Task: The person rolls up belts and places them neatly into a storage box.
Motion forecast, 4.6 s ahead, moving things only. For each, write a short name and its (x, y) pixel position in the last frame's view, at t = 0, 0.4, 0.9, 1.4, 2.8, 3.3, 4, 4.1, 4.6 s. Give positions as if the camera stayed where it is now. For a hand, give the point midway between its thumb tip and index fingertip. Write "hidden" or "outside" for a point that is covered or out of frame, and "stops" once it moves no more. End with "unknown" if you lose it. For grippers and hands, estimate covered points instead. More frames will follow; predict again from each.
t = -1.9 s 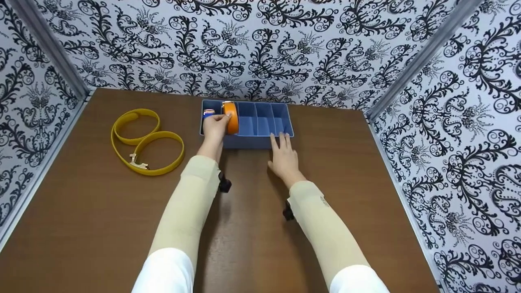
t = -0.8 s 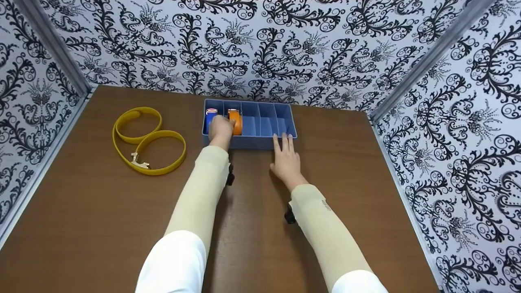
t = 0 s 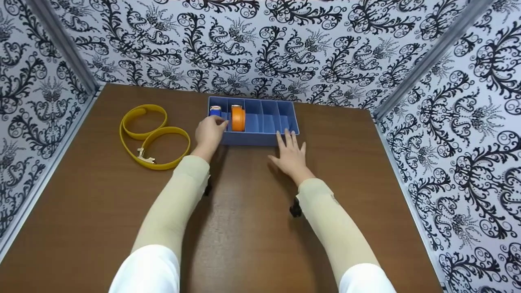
yellow belt: (150, 137) (150, 137) (150, 137) (150, 135) (171, 157) (174, 160) (193, 165) (196, 167) (213, 172)
left hand: (228, 123) (209, 137) (183, 157) (165, 153) (215, 170) (219, 172) (238, 178) (242, 179) (250, 183)
right hand: (275, 146) (269, 153) (264, 174) (266, 179) (266, 180) unknown

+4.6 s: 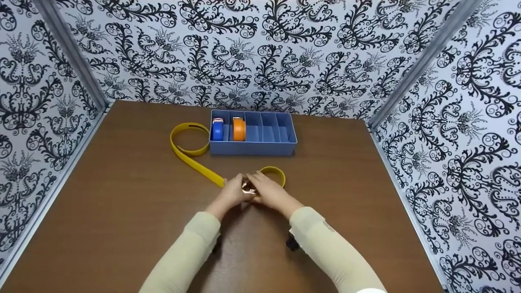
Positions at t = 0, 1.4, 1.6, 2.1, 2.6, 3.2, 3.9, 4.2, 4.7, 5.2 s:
yellow belt: (217, 178) (239, 186) (247, 181) (247, 180) (262, 183) (264, 179) (272, 181) (265, 193) (274, 192) (285, 188)
left hand: (252, 190) (191, 189) (199, 188) (218, 192) (234, 197) (225, 200) (211, 194) (203, 192) stops
right hand: (249, 190) (288, 181) (294, 176) (260, 184) (235, 197) (242, 201) (258, 198) (268, 196) (286, 195) (303, 192)

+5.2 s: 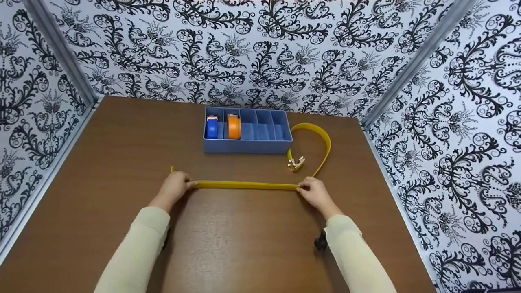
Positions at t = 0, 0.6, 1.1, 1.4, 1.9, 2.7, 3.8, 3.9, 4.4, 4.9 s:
yellow belt: (281, 186) (279, 183) (298, 186) (300, 189) (301, 188) stops
left hand: (195, 188) (205, 187) (226, 189) (229, 189) (206, 175) (220, 184) (224, 176) (226, 176) (233, 182) (238, 187)
right hand: (298, 190) (283, 185) (252, 187) (245, 189) (246, 187) (245, 187) (245, 187) (245, 187) (242, 193) (243, 192)

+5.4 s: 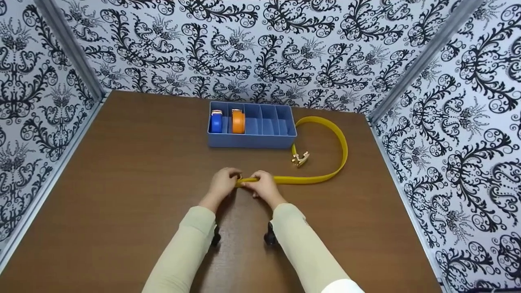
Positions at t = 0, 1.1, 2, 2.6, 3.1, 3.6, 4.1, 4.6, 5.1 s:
yellow belt: (307, 180) (311, 179) (311, 175) (312, 175) (310, 176) (310, 173) (302, 165) (298, 163) (298, 166)
left hand: (242, 176) (245, 171) (245, 178) (245, 177) (243, 179) (246, 181) (251, 183) (252, 181) (241, 181)

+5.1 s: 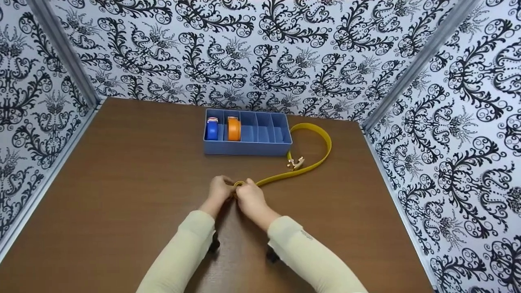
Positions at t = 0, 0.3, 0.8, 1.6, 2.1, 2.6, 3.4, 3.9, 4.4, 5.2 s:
yellow belt: (293, 173) (291, 176) (291, 183) (277, 171) (277, 174) (278, 185) (283, 175) (277, 173) (277, 180) (281, 182)

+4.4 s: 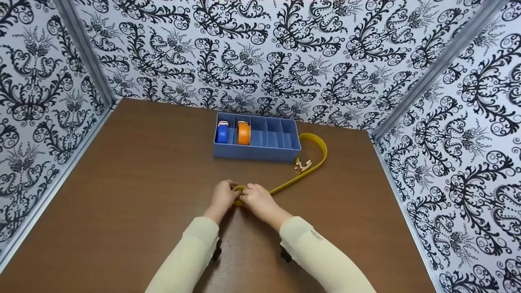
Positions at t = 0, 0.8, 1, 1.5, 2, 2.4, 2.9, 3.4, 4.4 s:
yellow belt: (285, 186) (288, 187) (289, 182) (281, 183) (281, 189) (280, 190) (287, 190) (286, 192) (297, 209)
right hand: (243, 203) (250, 200) (255, 197) (247, 204) (241, 200) (238, 201) (246, 200) (248, 204) (248, 206)

